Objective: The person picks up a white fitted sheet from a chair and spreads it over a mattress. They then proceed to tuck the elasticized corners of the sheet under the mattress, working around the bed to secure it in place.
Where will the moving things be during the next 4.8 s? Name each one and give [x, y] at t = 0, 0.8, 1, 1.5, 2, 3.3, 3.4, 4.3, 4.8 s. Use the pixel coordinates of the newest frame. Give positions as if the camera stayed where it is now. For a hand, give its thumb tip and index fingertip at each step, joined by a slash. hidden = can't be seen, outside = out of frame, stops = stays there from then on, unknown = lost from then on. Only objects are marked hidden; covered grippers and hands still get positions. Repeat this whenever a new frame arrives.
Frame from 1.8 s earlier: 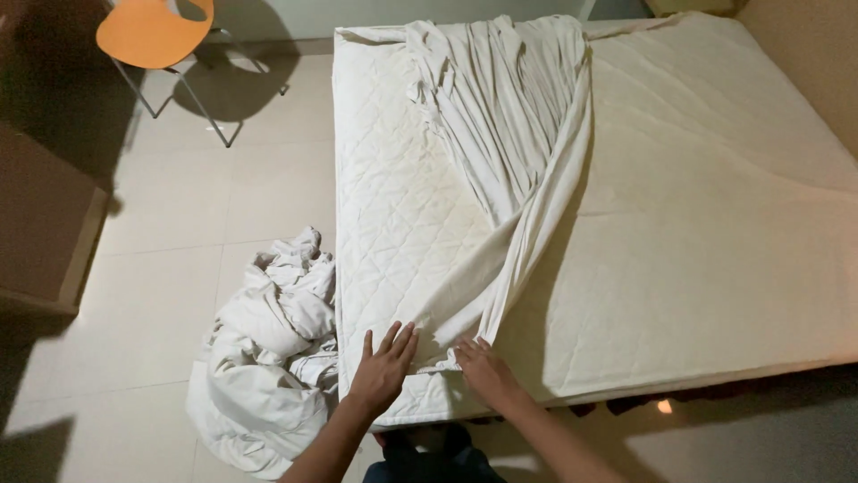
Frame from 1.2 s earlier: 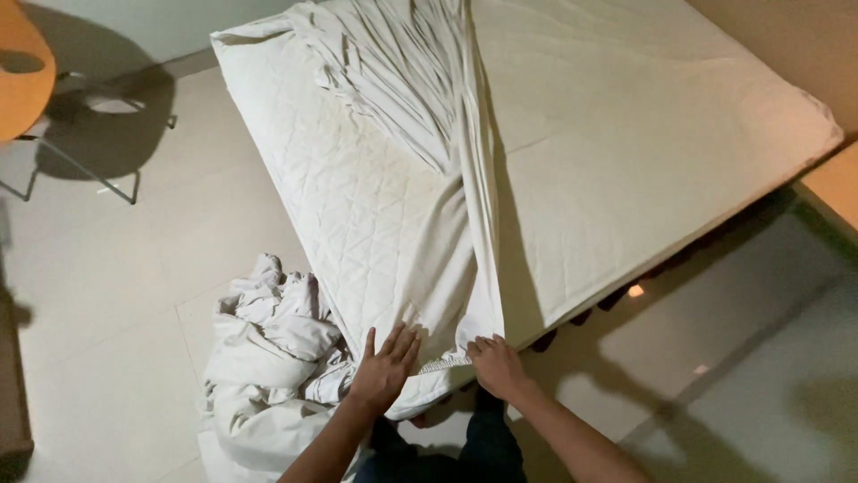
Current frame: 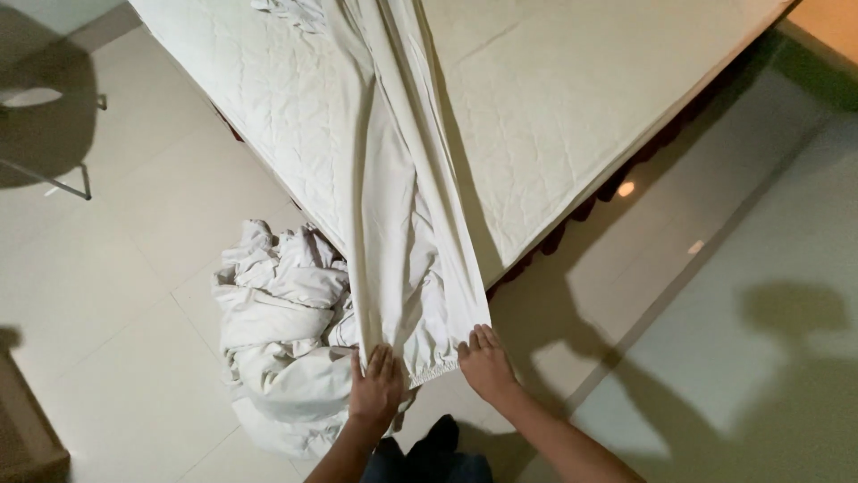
white fitted sheet: [405, 181] [384, 226] [392, 238] [405, 251] [402, 249] [403, 239] [402, 237] [409, 247] [398, 240]
left hand: [398, 387]/[396, 360] [388, 377]/[381, 352] [392, 357]/[387, 336] [396, 334]/[390, 316] [405, 345]/[402, 326] [393, 348]/[401, 335] [394, 348]/[401, 337] [412, 346]/[415, 332] [400, 329]/[394, 306]
right hand: [468, 353]/[469, 342] [436, 354]/[441, 344] [441, 341]/[445, 336] [448, 326]/[452, 324] [438, 333]/[445, 330] [435, 337]/[438, 327] [433, 335]/[437, 326] [438, 332]/[440, 331] [444, 319]/[450, 305]

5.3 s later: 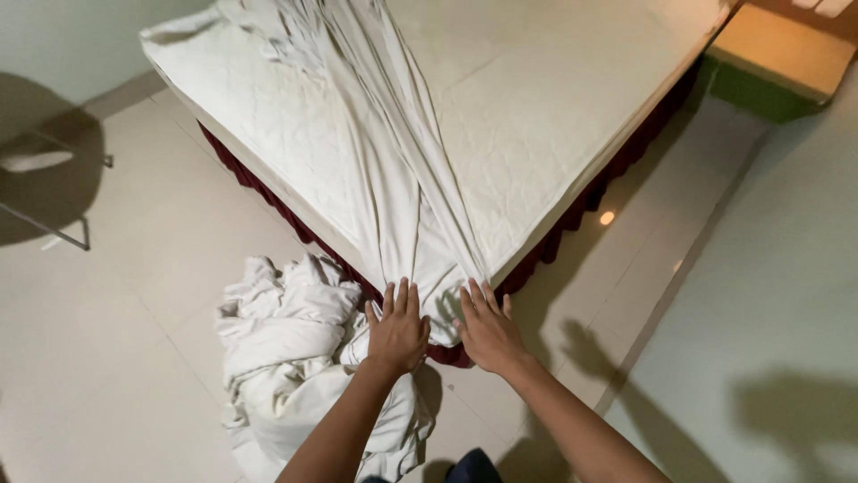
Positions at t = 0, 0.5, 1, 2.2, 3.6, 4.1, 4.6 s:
left hand: [427, 318]/[411, 285] [321, 321]/[308, 276] [116, 319]/[104, 274] outside outside outside outside
right hand: [457, 320]/[465, 288] [390, 310]/[403, 269] [213, 307]/[242, 260] outside/[27, 125] outside outside outside

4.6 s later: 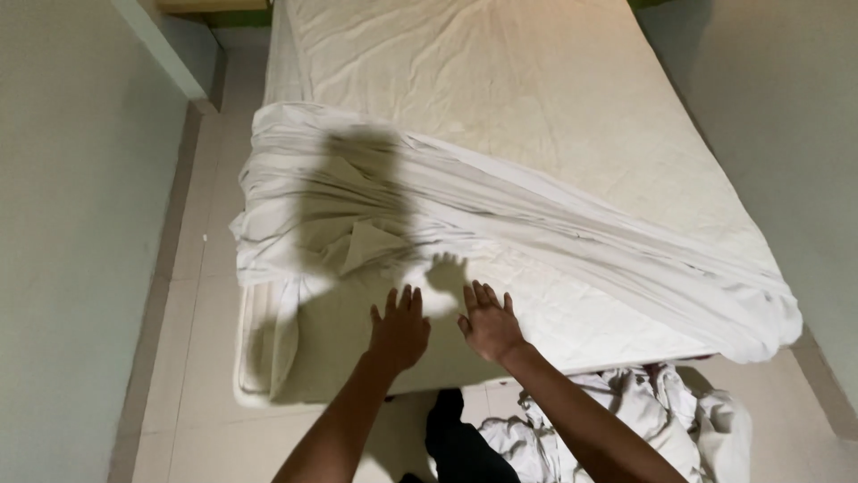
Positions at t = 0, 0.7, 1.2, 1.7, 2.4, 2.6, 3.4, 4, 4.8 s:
white fitted sheet: [463, 215] [463, 215] [432, 223] [433, 230] [451, 220] [448, 230] [442, 242] [413, 241] [398, 221]
left hand: [425, 319]/[412, 289] [413, 278]/[409, 259] [409, 275]/[409, 254] [415, 296]/[414, 283] [391, 329]/[406, 304] [378, 341]/[392, 317] [298, 411]/[317, 385] [209, 389]/[233, 370] [168, 391]/[198, 367]
right hand: [457, 316]/[468, 286] [430, 281]/[442, 263] [429, 274]/[435, 252] [420, 303]/[431, 298] [419, 336]/[418, 313] [406, 354]/[404, 333] [322, 448]/[332, 418] [229, 420]/[250, 397] [202, 413]/[224, 383]

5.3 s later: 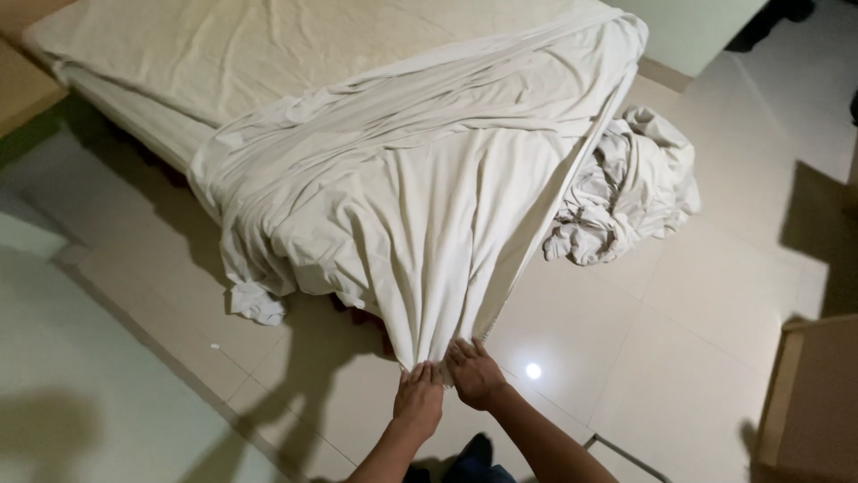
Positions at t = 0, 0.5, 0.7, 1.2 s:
white fitted sheet: [416, 168] [405, 177] [391, 181] [377, 224]
left hand: [431, 391]/[433, 365] [420, 375]/[416, 351] [411, 369]/[406, 346] [408, 356]/[406, 337]
right hand: [457, 375]/[448, 353] [431, 371]/[429, 349] [422, 367]/[424, 349] [420, 359]/[420, 344]

